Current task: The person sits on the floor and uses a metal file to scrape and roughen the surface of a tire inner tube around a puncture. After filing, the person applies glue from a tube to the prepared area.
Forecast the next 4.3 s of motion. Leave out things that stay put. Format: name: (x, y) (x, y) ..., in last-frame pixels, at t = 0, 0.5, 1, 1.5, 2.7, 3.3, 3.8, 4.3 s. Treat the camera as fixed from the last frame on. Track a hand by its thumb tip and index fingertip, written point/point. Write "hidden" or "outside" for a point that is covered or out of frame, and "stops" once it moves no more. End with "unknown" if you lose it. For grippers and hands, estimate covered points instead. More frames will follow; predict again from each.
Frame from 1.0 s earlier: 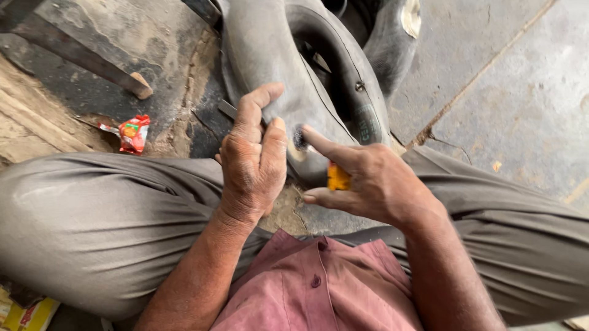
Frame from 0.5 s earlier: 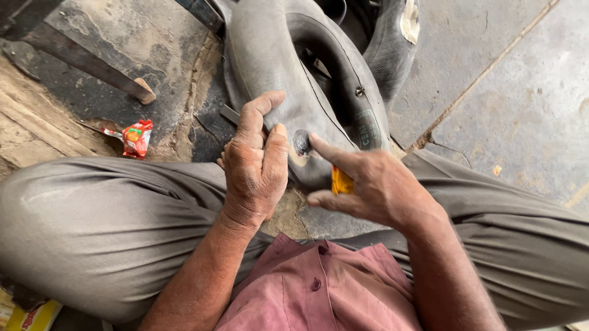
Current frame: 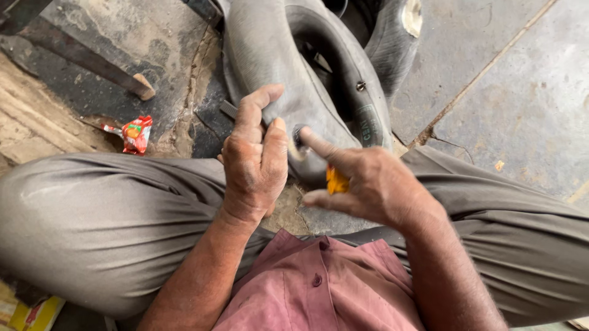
gray rubber inner tube: (294, 91) (293, 96) (295, 91) (295, 93) (303, 94) (367, 63) (383, 14) (298, 42)
small orange-yellow glue tube: (337, 179) (343, 181) (336, 188) (332, 180) (344, 179) (468, 165) (444, 189) (454, 141)
left hand: (275, 122)/(276, 91) (275, 123)/(275, 91) (275, 120)/(275, 88) (275, 123)/(276, 92) (280, 123)/(281, 91) (331, 4)/outside outside (381, 144)/(390, 109)
right hand: (311, 210)/(309, 136) (306, 209)/(305, 134) (309, 212)/(305, 140) (304, 209)/(304, 135) (311, 206)/(313, 134) (415, 175)/(426, 112) (399, 209)/(396, 138) (446, 121)/(449, 89)

